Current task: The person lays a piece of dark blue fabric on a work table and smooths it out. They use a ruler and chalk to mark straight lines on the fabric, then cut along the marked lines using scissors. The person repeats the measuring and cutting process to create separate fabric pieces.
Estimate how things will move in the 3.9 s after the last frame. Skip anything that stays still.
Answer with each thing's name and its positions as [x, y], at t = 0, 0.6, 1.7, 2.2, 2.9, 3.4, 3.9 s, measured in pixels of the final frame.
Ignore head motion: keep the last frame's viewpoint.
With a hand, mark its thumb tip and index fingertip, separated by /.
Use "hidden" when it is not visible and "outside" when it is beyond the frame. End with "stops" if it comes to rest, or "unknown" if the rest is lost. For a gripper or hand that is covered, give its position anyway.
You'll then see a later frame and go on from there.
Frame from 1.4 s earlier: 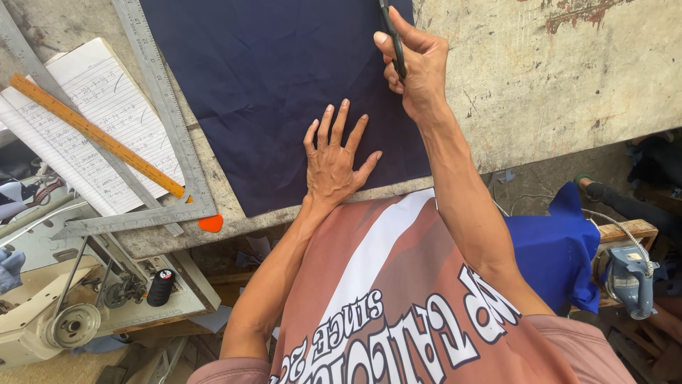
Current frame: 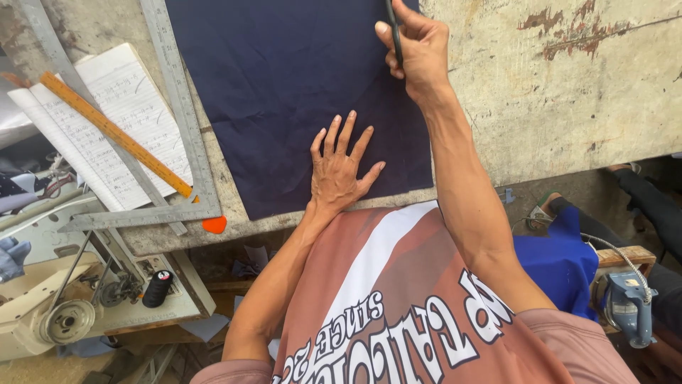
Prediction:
black tailor scissors: [394, 32] [454, 115] [421, 170] [337, 189] [253, 237] [253, 238] [290, 232]
large dark blue fabric piece: [298, 96] [298, 96] [283, 146] [262, 301] [236, 295] [247, 303] [244, 309]
narrow dark blue fabric strip: hidden [408, 101] [387, 128] [365, 165] [283, 231] [275, 234] [288, 212]
left hand: [382, 161]/[371, 128] [355, 194]/[350, 168] [300, 269]/[289, 266] outside outside/[189, 371] [236, 376]/[226, 376] [214, 279]/[209, 278]
right hand: [377, 25]/[383, 1] [426, 144]/[446, 131] [405, 203]/[418, 179] [344, 217]/[348, 194] [262, 250]/[264, 241] [263, 245]/[264, 244] [284, 246]/[296, 232]

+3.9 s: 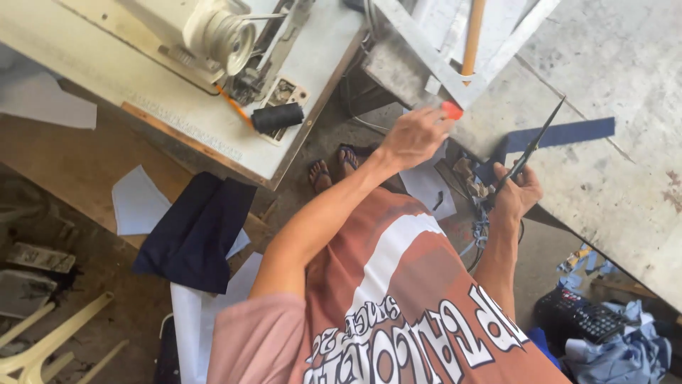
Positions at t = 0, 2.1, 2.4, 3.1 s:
black tailor scissors: [527, 153] hidden [468, 201] [238, 180]
narrow dark blue fabric strip: [554, 135] hidden [424, 185] [140, 162]
orange tailor's chalk: [452, 110] [254, 140] stops
orange wooden ruler: [473, 37] hidden [411, 228] [165, 123]
left hand: [441, 135]/[446, 129] [199, 154]/[204, 150] [244, 205]/[244, 173] [105, 168]/[121, 165]

